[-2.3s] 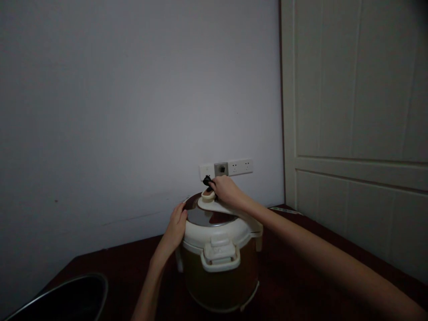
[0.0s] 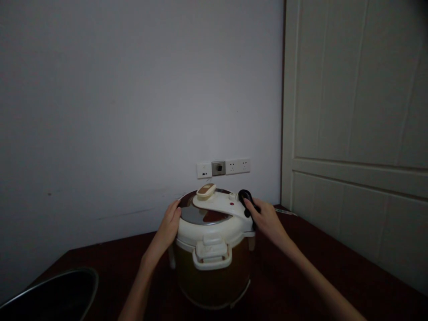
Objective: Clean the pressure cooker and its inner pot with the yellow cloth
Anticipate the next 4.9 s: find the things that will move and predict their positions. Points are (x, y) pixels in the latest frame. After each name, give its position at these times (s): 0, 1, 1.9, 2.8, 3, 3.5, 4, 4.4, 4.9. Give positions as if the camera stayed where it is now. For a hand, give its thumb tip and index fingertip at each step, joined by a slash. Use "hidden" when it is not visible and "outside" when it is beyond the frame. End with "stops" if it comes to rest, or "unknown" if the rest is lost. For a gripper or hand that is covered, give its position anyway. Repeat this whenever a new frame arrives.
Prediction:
yellow and dark gray cloth: (247, 201) (213, 199) (236, 212) (225, 242) (211, 251) (206, 252) (203, 254) (217, 276) (205, 264)
left hand: (178, 207)/(182, 200) (179, 207)/(182, 200) (179, 207)/(183, 199) (179, 208)/(183, 200) (180, 209)/(183, 200) (179, 208)/(182, 200) (179, 208)/(183, 200) (180, 208)/(181, 199) (176, 217)/(181, 207)
right hand: (245, 200)/(242, 204) (216, 202)/(217, 199) (234, 215)/(231, 208) (236, 252)/(221, 239) (226, 266)/(207, 256) (211, 278)/(200, 267) (202, 274)/(193, 262) (229, 303)/(216, 281) (207, 275)/(202, 266)

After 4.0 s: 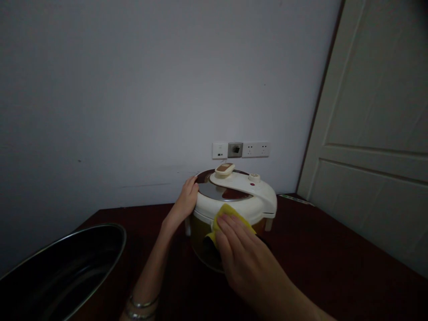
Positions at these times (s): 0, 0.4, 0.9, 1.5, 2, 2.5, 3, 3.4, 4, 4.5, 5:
yellow and dark gray cloth: (225, 226) (241, 247) (226, 236) (219, 222) (218, 219) (247, 255) (231, 225) (265, 209) (263, 213) (244, 221) (240, 226)
left hand: (196, 183)/(199, 176) (197, 184)/(197, 176) (195, 190)/(199, 182) (197, 192)/(205, 184) stops
right hand: (224, 244)/(214, 233) (252, 273)/(239, 252) (229, 245)/(223, 236) (205, 229)/(202, 236) (197, 217)/(195, 207) (250, 265)/(240, 266) (233, 232)/(228, 223) (259, 218)/(256, 210) (261, 223)/(256, 214) (242, 234)/(233, 220) (249, 229)/(226, 218)

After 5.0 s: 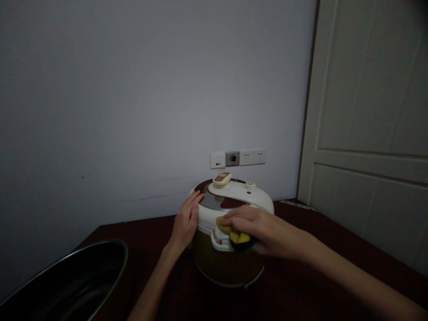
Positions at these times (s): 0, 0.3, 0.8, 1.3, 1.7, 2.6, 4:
yellow and dark gray cloth: (237, 235) (258, 233) (252, 222) (251, 223) (246, 223) (252, 222) (259, 216)
right hand: (247, 237)/(224, 227) (266, 233)/(249, 231) (248, 230)/(243, 222) (248, 231)/(243, 224) (245, 233)/(239, 226) (251, 231)/(247, 224) (252, 226)/(249, 216)

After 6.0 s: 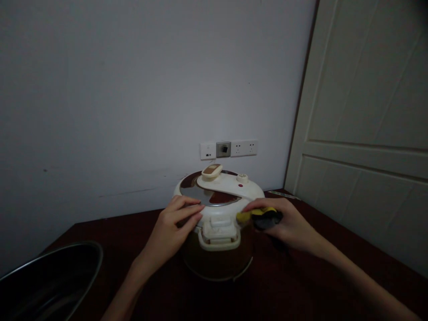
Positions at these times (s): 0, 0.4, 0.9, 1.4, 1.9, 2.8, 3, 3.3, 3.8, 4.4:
yellow and dark gray cloth: (261, 218) (259, 240) (256, 233) (262, 246) (259, 239) (233, 274) (207, 271) (232, 274) (255, 271) (251, 278)
left hand: (199, 214)/(207, 209) (207, 251)/(212, 232) (205, 247)/(210, 235) (205, 246)/(209, 235) (205, 248)/(210, 235) (189, 238)/(216, 231) (189, 236)/(216, 232) (187, 237)/(216, 234) (186, 238)/(215, 235) (188, 235)/(215, 235)
right hand: (252, 225)/(244, 216) (250, 241)/(242, 232) (247, 238)/(242, 232) (249, 242)/(243, 237) (251, 241)/(245, 237) (230, 277)/(219, 269) (206, 280)/(198, 272) (228, 276)/(219, 267) (258, 273)/(244, 259) (251, 276)/(235, 262)

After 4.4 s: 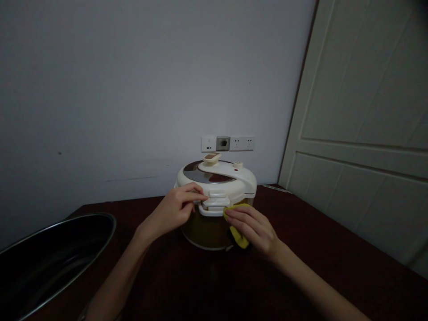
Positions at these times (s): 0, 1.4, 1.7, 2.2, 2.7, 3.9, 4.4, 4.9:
yellow and dark gray cloth: (238, 229) (208, 231) (225, 229) (234, 233) (263, 281) (194, 208) (193, 208) (185, 208)
left hand: (190, 202)/(211, 203) (188, 203)/(210, 201) (188, 203)/(210, 201) (187, 204)/(209, 202) (214, 279)/(246, 242) (192, 211)/(195, 203) (198, 205)/(200, 204) (188, 205)/(197, 201)
right hand: (238, 228)/(226, 220) (212, 225)/(204, 221) (224, 225)/(217, 219) (235, 232)/(224, 225) (245, 280)/(239, 269) unknown

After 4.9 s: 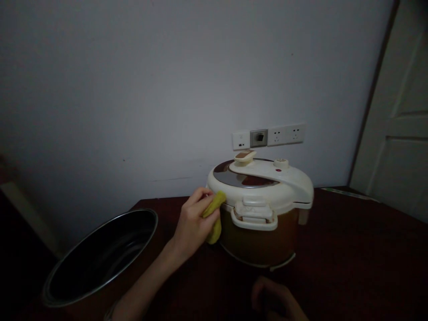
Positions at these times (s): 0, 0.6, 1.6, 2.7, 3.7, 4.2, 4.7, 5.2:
yellow and dark gray cloth: (215, 215) (219, 236) (221, 268) hidden hidden hidden hidden hidden
pressure cooker with white lid: (259, 211) (259, 211) (259, 211) (259, 211) (252, 209) (252, 209) (249, 208) (240, 204)
left hand: (218, 211)/(228, 208) (224, 217)/(235, 219) (212, 278)/(216, 273) (211, 149)/(208, 156) (203, 186)/(215, 169) (207, 194)/(220, 168) (207, 194)/(219, 173) (207, 198)/(209, 173)
right hand: outside/(259, 310) outside/(258, 312) (271, 318)/(265, 316) (333, 205)/(324, 202) (297, 209)/(300, 182) (296, 207)/(298, 184) (295, 205)/(298, 182) (287, 195)/(280, 176)

